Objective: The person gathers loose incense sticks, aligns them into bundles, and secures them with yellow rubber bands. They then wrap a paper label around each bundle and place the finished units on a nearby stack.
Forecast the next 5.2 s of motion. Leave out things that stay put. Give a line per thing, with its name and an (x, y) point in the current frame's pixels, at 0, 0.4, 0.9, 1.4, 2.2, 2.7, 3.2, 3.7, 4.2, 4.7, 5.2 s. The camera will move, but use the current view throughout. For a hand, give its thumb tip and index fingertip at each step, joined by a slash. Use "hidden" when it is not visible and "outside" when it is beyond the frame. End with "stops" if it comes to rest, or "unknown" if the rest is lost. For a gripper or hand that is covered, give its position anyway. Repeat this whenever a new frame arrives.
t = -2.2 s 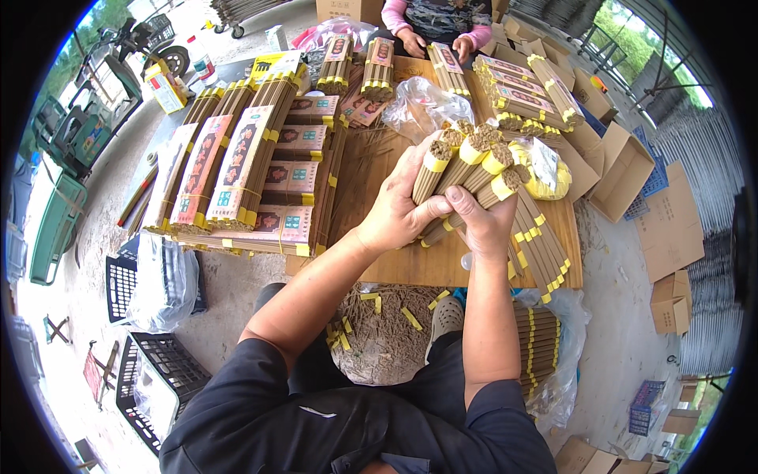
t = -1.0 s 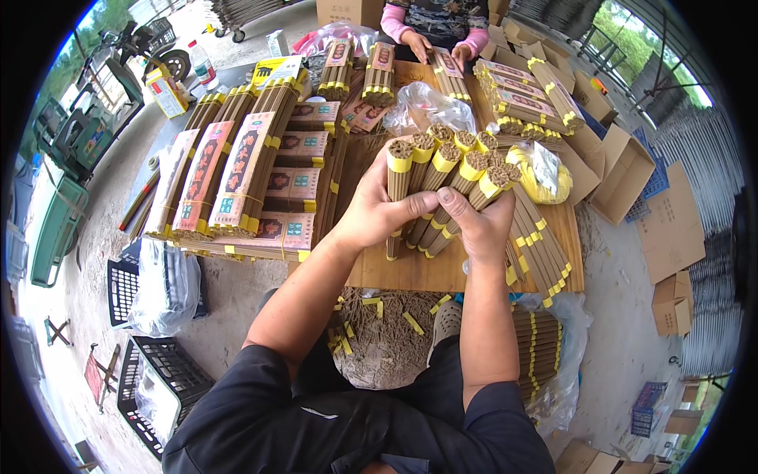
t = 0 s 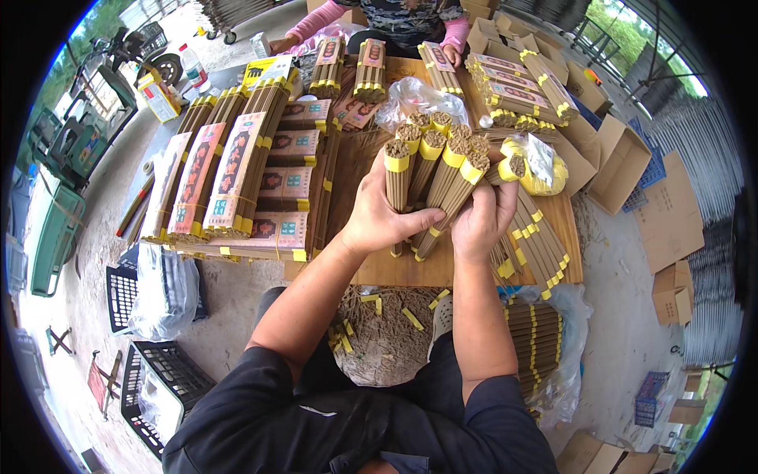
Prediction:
bunch of yellow-banded incense bundles: (432, 178) (429, 173) (420, 173) stops
single yellow-banded incense bundle: (491, 180) (484, 177) (484, 185) (544, 187) (484, 198) hidden hidden hidden hidden hidden hidden
left hand: (441, 223)/(418, 152) (436, 218)/(414, 150) (433, 212)/(408, 148) (431, 209)/(407, 147) (428, 203)/(405, 141) (437, 203)/(405, 138) (441, 213)/(398, 127) (434, 203)/(394, 126) (434, 216)/(410, 144) stops
right hand: (481, 179)/(482, 149) (470, 178)/(467, 158) (490, 166)/(484, 158) (518, 190)/(512, 171) (454, 237)/(456, 217) (430, 207)/(467, 162) (478, 148)/(469, 128) (525, 128)/(482, 128) (508, 129)/(475, 134) (527, 131)/(487, 126) (521, 132)/(481, 134)

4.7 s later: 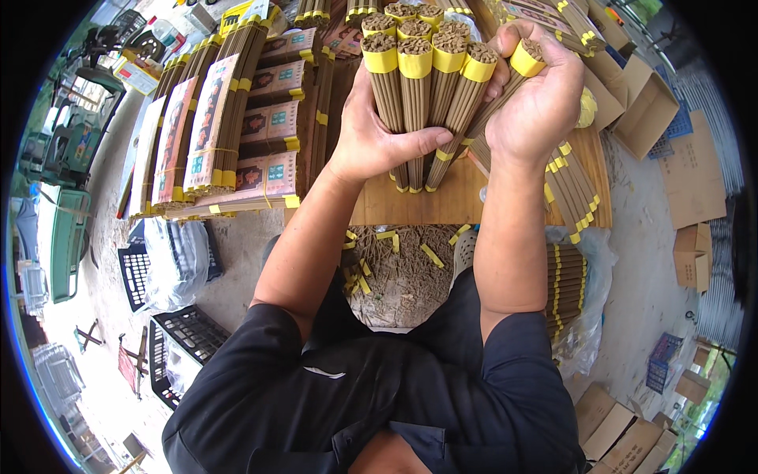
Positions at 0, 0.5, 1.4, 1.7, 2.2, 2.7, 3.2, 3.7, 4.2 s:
bunch of yellow-banded incense bundles: (423, 95) (423, 91) (427, 92) (434, 93) (451, 99) (458, 96) (453, 99) (456, 97) (443, 91)
left hand: (446, 142)/(414, 65) (445, 144)/(411, 66) (446, 141)/(413, 62) (452, 141)/(413, 54) (468, 160)/(428, 58) (460, 134)/(432, 63) (453, 148)/(431, 66) (461, 144)/(430, 56) (462, 136)/(421, 49)
right hand: (559, 41)/(506, 33) (552, 42)/(499, 40) (565, 41)/(496, 46) (541, 39)/(486, 33) (490, 96)/(473, 27) (460, 102)/(460, 52) (475, 116)/(459, 51) (465, 112)/(461, 50) (467, 100)/(477, 32)

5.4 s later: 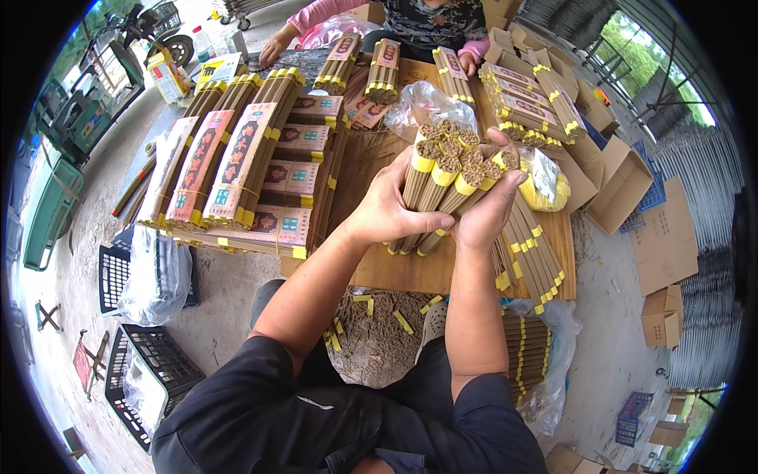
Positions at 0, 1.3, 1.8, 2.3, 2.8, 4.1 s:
bunch of yellow-banded incense bundles: (448, 182) (457, 188) (450, 192) stops
left hand: (450, 227)/(441, 151) (441, 236)/(434, 150) (450, 244)/(428, 140) (449, 242)/(437, 166) (443, 246)/(436, 163) (447, 247)/(414, 130)
right hand: (523, 171)/(493, 134) (473, 186)/(468, 151) (457, 213)/(471, 145) (444, 218)/(454, 152) (428, 224)/(459, 145) (447, 214)/(462, 127)

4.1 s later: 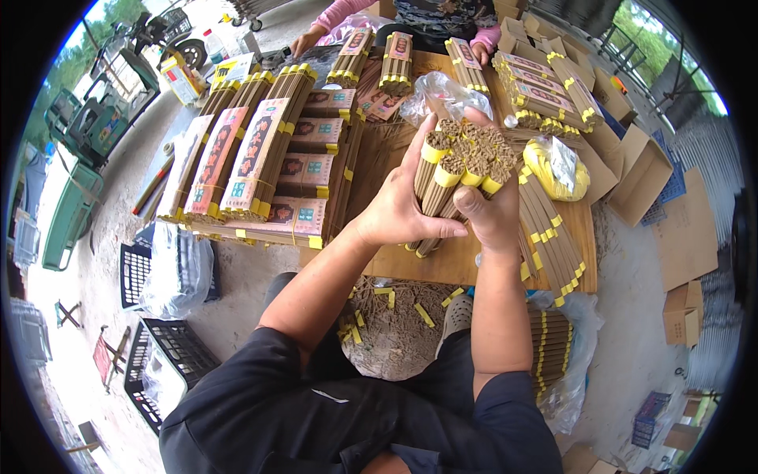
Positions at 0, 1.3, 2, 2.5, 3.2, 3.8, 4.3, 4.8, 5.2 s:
bunch of yellow-banded incense bundles: (459, 180) (467, 178) (473, 175) (475, 172) (467, 172) (468, 177) (458, 183) (452, 183) (460, 189)
single yellow-banded incense bundle: hidden (412, 168) (389, 129) (424, 135) hidden hidden hidden hidden hidden
left hand: (464, 235)/(427, 117) (421, 167)/(407, 137) (384, 141)/(406, 130) (424, 170)/(416, 133) (451, 201)/(428, 135) (463, 224)/(437, 128) (462, 236)/(440, 128) (459, 232)/(440, 133) (461, 229)/(450, 147)
right hand: (459, 198)/(474, 113) (462, 168)/(506, 108) (470, 162)/(511, 108) (467, 164)/(508, 108) (446, 178)/(487, 107) (459, 179)/(492, 109) (448, 195)/(471, 122) (436, 212)/(452, 148) (446, 219)/(458, 141)

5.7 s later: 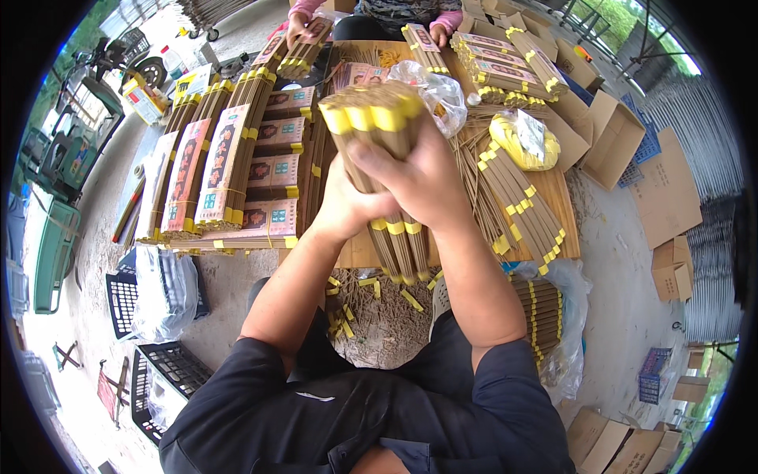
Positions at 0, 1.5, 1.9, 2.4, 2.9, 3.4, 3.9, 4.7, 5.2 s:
bunch of yellow-banded incense bundles: (385, 178) (389, 209) (393, 215) (398, 238) (389, 232) (390, 237) (390, 241) (406, 268) (420, 162)
yellow rubber band: hidden hidden (431, 121) (420, 138) (411, 141) (410, 143) (435, 161) (417, 182) (417, 175)
left hand: (403, 197)/(398, 145) (358, 169)/(402, 160) (364, 173)/(404, 163) (374, 192)/(417, 175) (362, 187)/(408, 175) (363, 192)/(409, 177) (364, 195)/(410, 180) (397, 241)/(442, 220) (438, 203)/(429, 124)
right hand: (351, 160)/(381, 103) (456, 98)/(459, 99) (433, 116)/(434, 119) (415, 150)/(416, 148) (418, 140)/(421, 135) (413, 144)/(415, 142) (458, 153)/(453, 153) (401, 180)/(399, 165) (460, 160)/(441, 113)

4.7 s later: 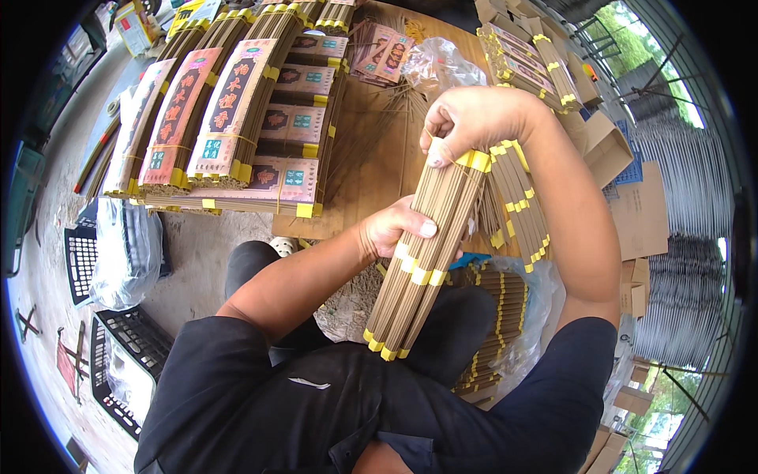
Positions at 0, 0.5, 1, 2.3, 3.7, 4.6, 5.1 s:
bunch of yellow-banded incense bundles: (426, 255) (482, 156) (466, 165) (490, 176) (414, 187) (406, 187) (406, 194)
yellow rubber band: (450, 168) (476, 168) (457, 180) hidden hidden hidden hidden
left hand: (429, 227)/(465, 211) (493, 203)/(490, 118) (478, 209)/(473, 129) (509, 212)/(484, 93) (430, 223)/(409, 182) (397, 217)/(388, 198) (401, 251)/(381, 221)
right hand: (439, 163)/(430, 145) (539, 174)/(506, 113) (540, 148)/(504, 117) (551, 219)/(538, 118) (436, 166)/(419, 169) (431, 212)/(426, 197) (419, 245)/(429, 225)

